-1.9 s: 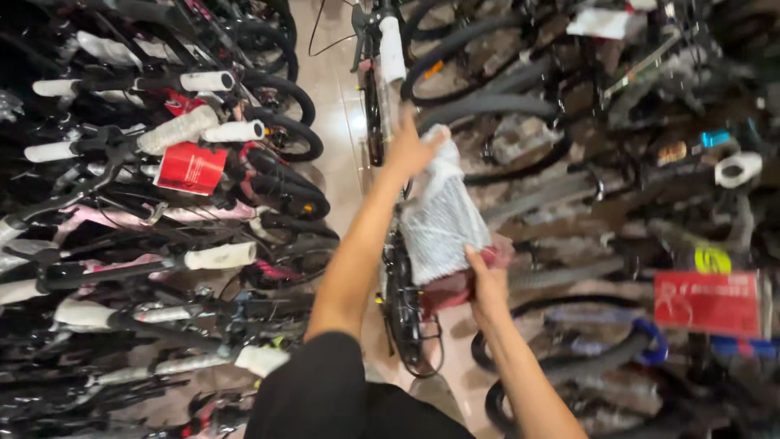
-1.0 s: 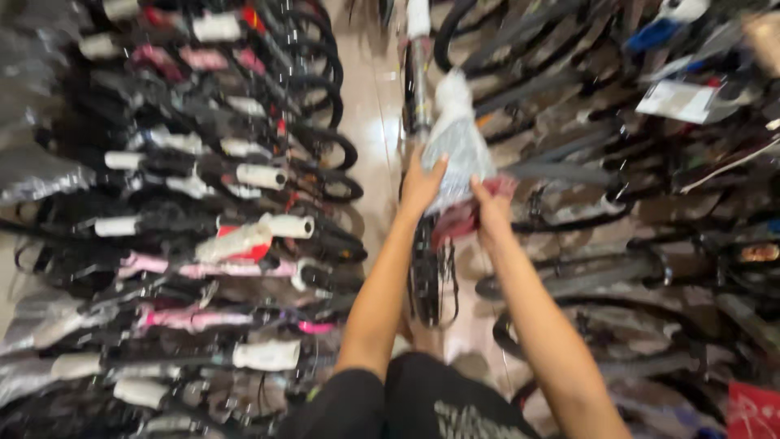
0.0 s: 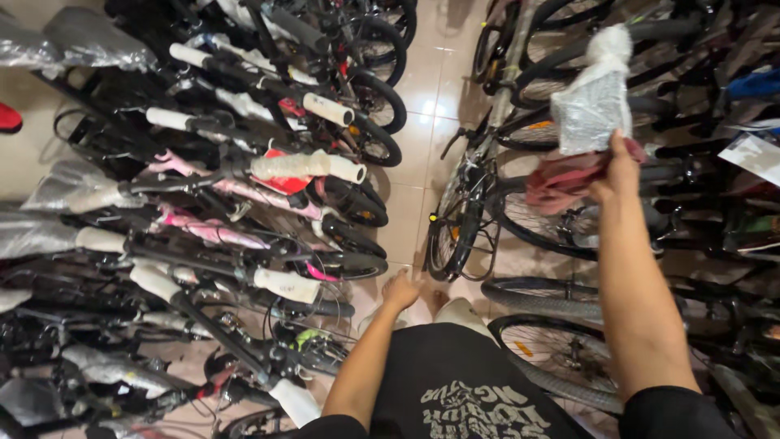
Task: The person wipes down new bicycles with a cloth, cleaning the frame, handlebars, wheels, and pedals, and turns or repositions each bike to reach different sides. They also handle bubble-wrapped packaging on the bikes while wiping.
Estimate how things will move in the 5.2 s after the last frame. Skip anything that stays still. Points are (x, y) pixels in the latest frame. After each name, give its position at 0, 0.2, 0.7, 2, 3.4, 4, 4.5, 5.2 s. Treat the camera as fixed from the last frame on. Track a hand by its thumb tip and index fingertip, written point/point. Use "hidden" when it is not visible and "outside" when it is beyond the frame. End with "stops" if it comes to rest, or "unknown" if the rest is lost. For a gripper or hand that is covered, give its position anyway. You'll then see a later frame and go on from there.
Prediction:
dark red cloth: (567, 180) (582, 191) (600, 222) (581, 266) outside outside outside outside
black bicycle with bubble-wrapped saddle and rear rack: (487, 134) (495, 153) (561, 153) (561, 153) (561, 153) hidden hidden hidden
left hand: (431, 272)/(409, 254) (410, 295)/(386, 282) (404, 353)/(385, 351) (479, 307)/(464, 296) outside outside outside outside
right hand: (618, 121)/(609, 121) (619, 134)/(612, 137) (622, 210)/(619, 211) (586, 277)/(590, 251) outside outside outside outside

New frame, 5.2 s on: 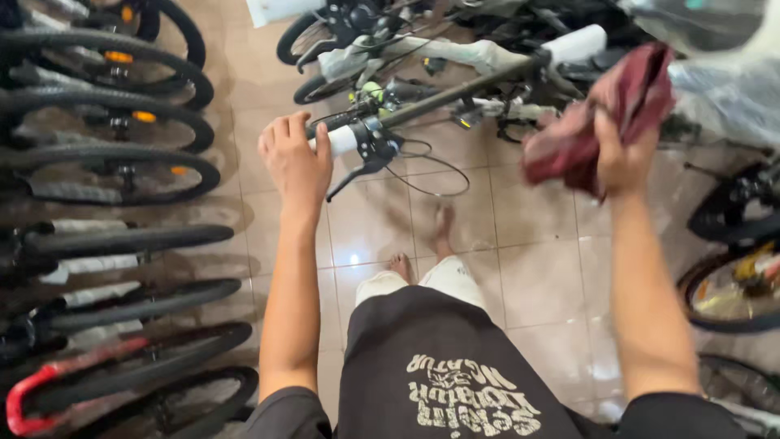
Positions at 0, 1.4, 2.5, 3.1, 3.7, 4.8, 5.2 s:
dark red cloth: (603, 119) (450, 115) (564, 113) (512, 101) (423, 116) (553, 113) (393, 137)
folding bicycle with lime-green fork: (518, 110) (488, 106) (493, 107) (480, 105) (492, 109) (514, 114) (511, 117)
left hand: (325, 131)/(311, 123) (329, 152)/(326, 144) (383, 184)/(371, 139) (428, 172)/(411, 161) (423, 184)/(409, 169) (468, 163)/(445, 126) (476, 162)/(453, 129)
right hand: (598, 122)/(637, 88) (426, 125)/(437, 107) (556, 134)/(532, 133) (452, 143)/(453, 137) (402, 151)/(391, 112) (465, 132)/(444, 139) (418, 107)/(400, 124)

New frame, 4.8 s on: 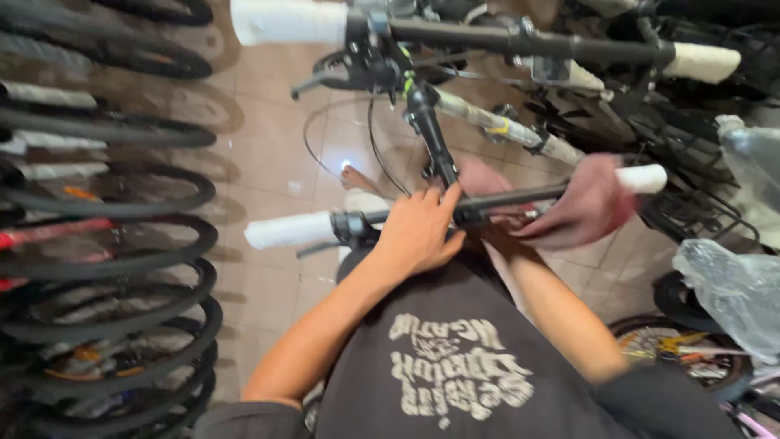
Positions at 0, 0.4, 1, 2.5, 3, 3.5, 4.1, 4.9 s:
dark red cloth: (573, 210) (404, 135) (449, 246) (411, 213) (418, 207) (406, 252) (440, 218) (431, 209)
folding bicycle with lime-green fork: (548, 144) (573, 165) (541, 295) (413, 258) (413, 262) (431, 263) (427, 267) (416, 266)
left hand: (458, 233)/(452, 184) (468, 230)/(461, 186) (453, 329)/(444, 307) (326, 276)/(327, 283) (337, 258)/(333, 263) (354, 264)/(356, 269) (347, 261)/(341, 274) (345, 258)/(342, 268)
right hand: (476, 181)/(452, 175) (444, 111)/(418, 120) (468, 261)/(443, 257) (409, 216)/(429, 192) (421, 225)/(432, 220) (395, 247)/(396, 244) (442, 269)/(450, 265) (423, 184)/(419, 177)

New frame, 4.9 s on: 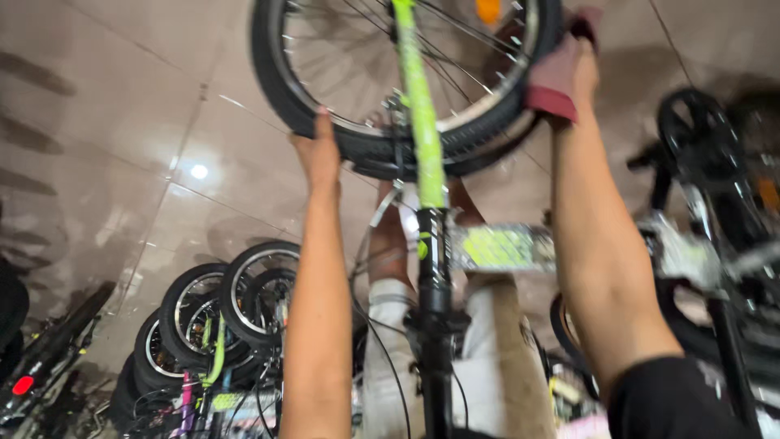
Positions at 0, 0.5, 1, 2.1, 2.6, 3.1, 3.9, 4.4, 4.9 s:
dark red cloth: (558, 76) (478, 57) (423, 165) hidden (527, 31) (531, 28) outside outside outside
folding bicycle with lime-green fork: (597, 250) (495, 274) (603, 254) (603, 254) (598, 252) (592, 256) (587, 255) stops
left hand: (322, 99)/(303, 113) (319, 112)/(304, 112) (466, 195)/(471, 191) (268, 85)/(273, 78) (274, 25)/(298, 32) (308, 76)/(322, 78) (355, 111)/(356, 112) (374, 123)/(360, 116) (372, 122)/(357, 110)
right hand: (586, 4)/outside (479, 58)/(459, 46) (436, 161)/(431, 151) unknown

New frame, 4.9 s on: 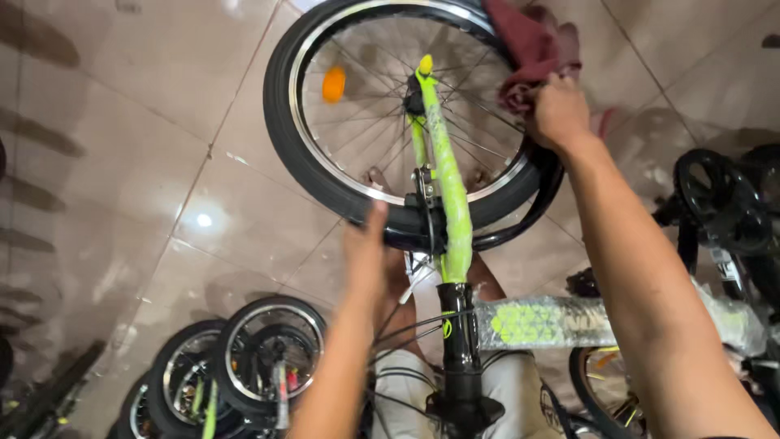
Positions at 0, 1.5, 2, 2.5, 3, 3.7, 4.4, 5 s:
dark red cloth: (536, 55) (584, 114) (479, 97) (485, 100) (480, 96) (495, 102) (518, 134) (630, 216)
folding bicycle with lime-green fork: (603, 323) (591, 325) (640, 322) (646, 321) (647, 323) (641, 323) (642, 330) (600, 303)
left hand: (380, 188)/(365, 174) (256, 109)/(279, 118) (277, 126)/(301, 138) (260, 119)/(305, 129) (242, 155)/(271, 156) (272, 104)/(308, 116) (320, 158)/(269, 152) (578, 341)/(573, 263)
right hand: (517, 88)/(550, 56) (580, 131)/(558, 121) (519, 108)/(494, 103) (531, 99)/(502, 98) (535, 103)/(503, 106) (546, 102)/(510, 111) (559, 128)/(541, 151) (652, 272)/(649, 257)

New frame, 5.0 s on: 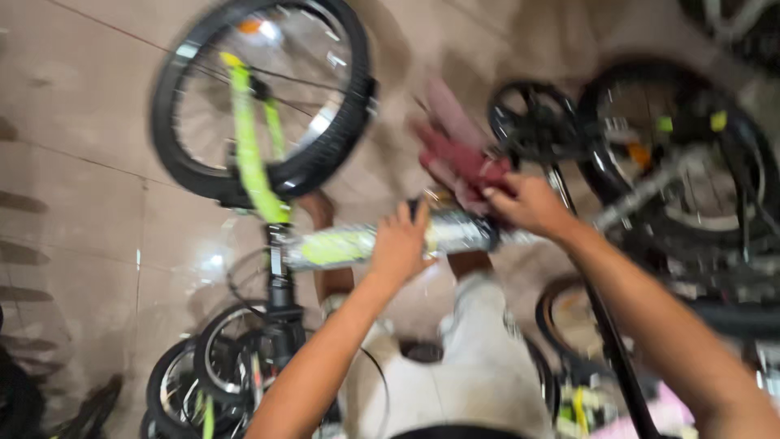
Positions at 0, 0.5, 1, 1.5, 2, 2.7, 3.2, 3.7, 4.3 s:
dark red cloth: (461, 152) (531, 159) (538, 150) (550, 142) (547, 127) (676, 167) (597, 117) (616, 133) (605, 129)
folding bicycle with lime-green fork: (463, 232) (463, 238) (458, 242) (451, 244) (459, 244) (465, 237) stops
left hand: (440, 265)/(423, 201) (442, 264)/(419, 196) (516, 176)/(501, 183) (528, 186)/(504, 173) (539, 195)/(510, 188) (476, 226)/(460, 209) (465, 225)/(452, 213) stops
right hand: (485, 193)/(489, 183) (538, 100)/(557, 96) (546, 96)/(563, 89) (548, 67)/(565, 62) (515, 168)/(498, 152) (718, 155)/(724, 134) (551, 142)/(569, 118) (573, 143)/(594, 129) (583, 140)/(592, 135)

